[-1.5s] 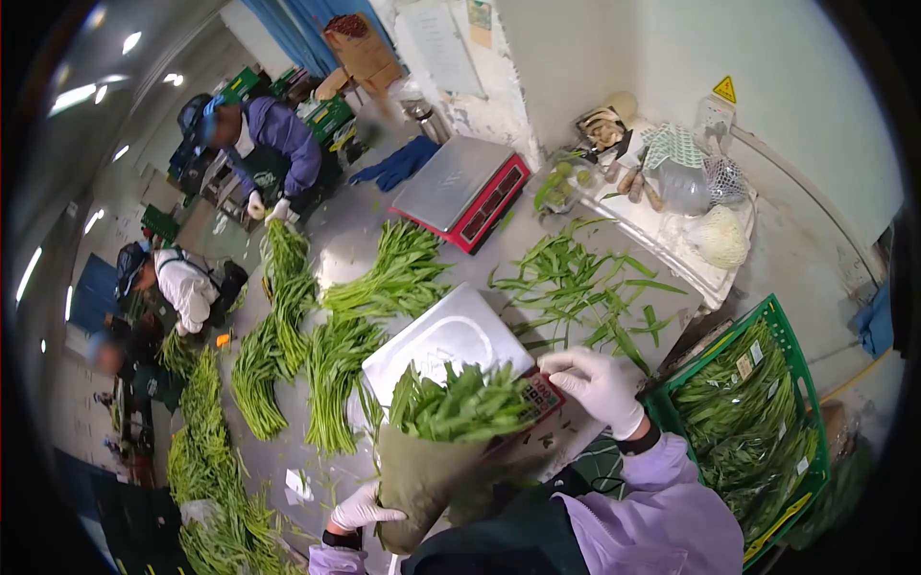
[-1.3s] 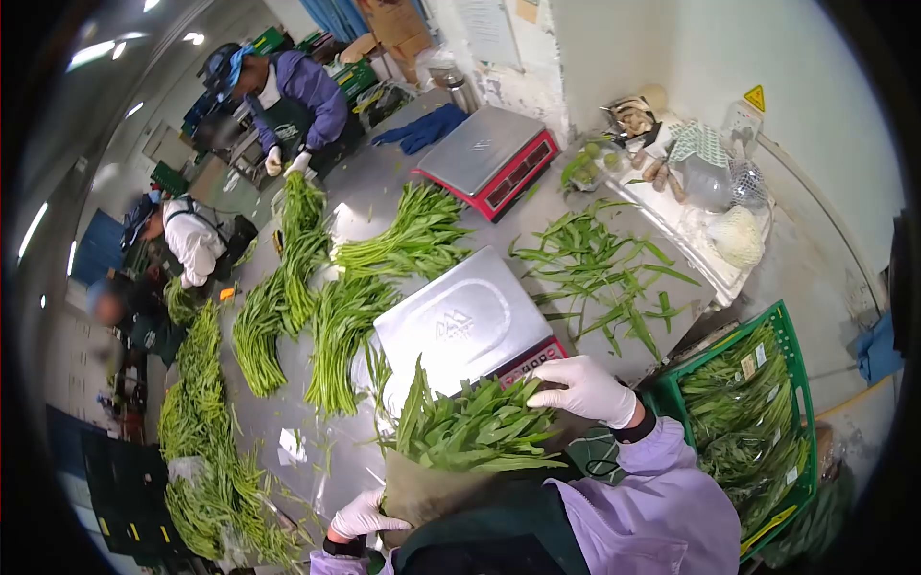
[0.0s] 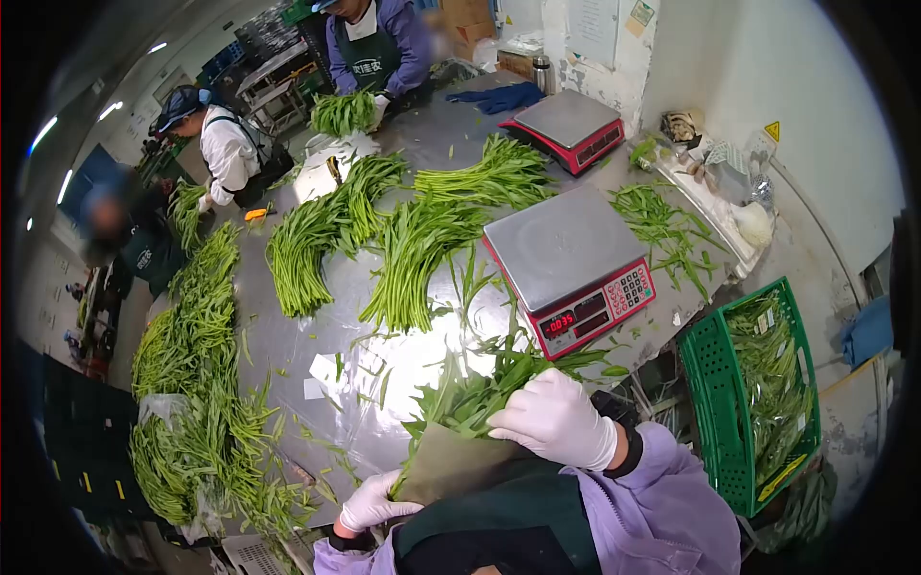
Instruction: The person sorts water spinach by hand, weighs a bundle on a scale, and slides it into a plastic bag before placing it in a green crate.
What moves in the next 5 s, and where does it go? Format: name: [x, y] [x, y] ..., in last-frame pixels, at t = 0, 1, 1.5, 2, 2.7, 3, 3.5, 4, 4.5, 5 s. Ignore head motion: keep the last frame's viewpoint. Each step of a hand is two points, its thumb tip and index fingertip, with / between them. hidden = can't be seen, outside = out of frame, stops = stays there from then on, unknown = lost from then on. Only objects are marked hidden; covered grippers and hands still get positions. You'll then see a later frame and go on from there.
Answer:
water spinach bundle in a translucent wrapping sheet: [453, 443] [511, 417] [551, 409] [540, 430] [514, 452] [498, 458] [502, 451] [482, 414] [515, 407] [513, 418]
left hand: [426, 510]/[426, 478] [478, 495]/[473, 461] [506, 497]/[493, 440] [503, 514]/[497, 442] [499, 508]/[488, 447] [499, 486]/[478, 442] [497, 485]/[485, 444] [446, 493]/[447, 465] [457, 498]/[459, 471] [465, 498]/[467, 476]
right hand: [497, 438]/[497, 421] [637, 348]/[632, 316] [609, 320]/[601, 313] [563, 361]/[560, 352] [509, 439]/[494, 440] [493, 462]/[478, 451] [487, 458]/[481, 451] [639, 333]/[637, 329] [583, 339]/[578, 326] [541, 361]/[523, 352]

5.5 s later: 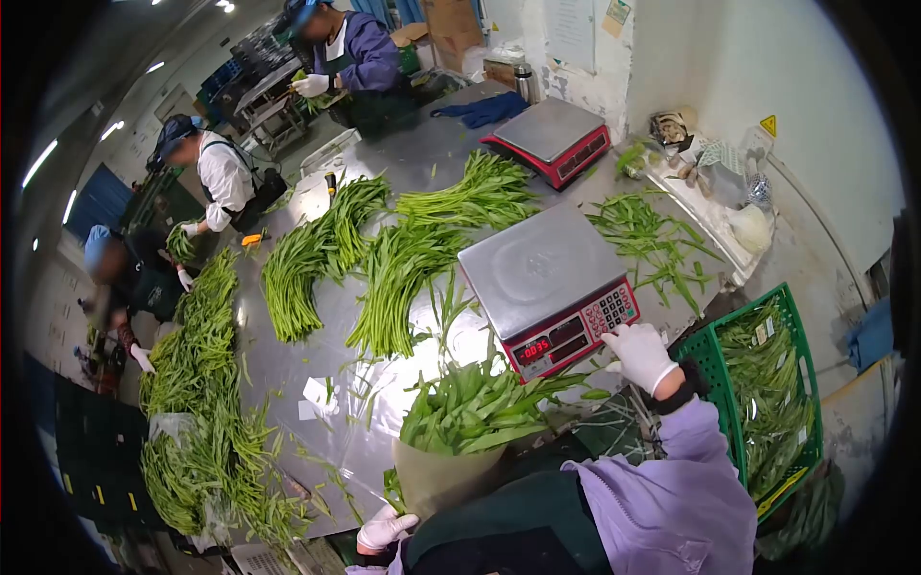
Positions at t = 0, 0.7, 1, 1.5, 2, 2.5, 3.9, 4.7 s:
water spinach bundle in a translucent wrapping sheet: [453, 448] [440, 440] [446, 437] [502, 434] [500, 459] [492, 431] [520, 430] [487, 449]
clear plastic bag: [380, 408] [380, 408] [380, 408] [380, 408] [380, 408] [380, 408] [391, 428] [372, 429]
left hand: [416, 518]/[424, 498] [405, 502]/[418, 487] [407, 499]/[422, 485] [458, 479]/[459, 461] [505, 482]/[511, 432] [423, 471]/[409, 466] [404, 473]/[406, 474] [389, 444]/[392, 446]
right hand: [597, 356]/[598, 343] [560, 375]/[566, 348] [577, 350]/[571, 357] [492, 458]/[459, 417] [560, 469]/[524, 433] [554, 453]/[546, 419] [575, 457]/[566, 427] [527, 461]/[517, 436]

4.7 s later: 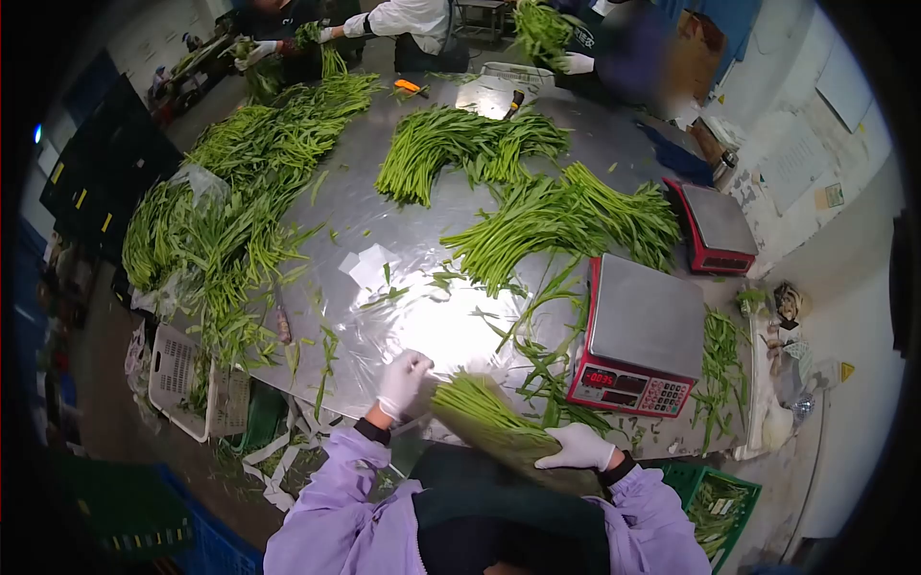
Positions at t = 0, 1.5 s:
water spinach bundle in a translucent wrapping sheet: [511, 431] [441, 311]
clear plastic bag: [424, 338] [420, 283]
left hand: [428, 363]/[426, 366] [435, 382]/[414, 341]
right hand: [538, 467]/[540, 439] [452, 390]/[462, 359]

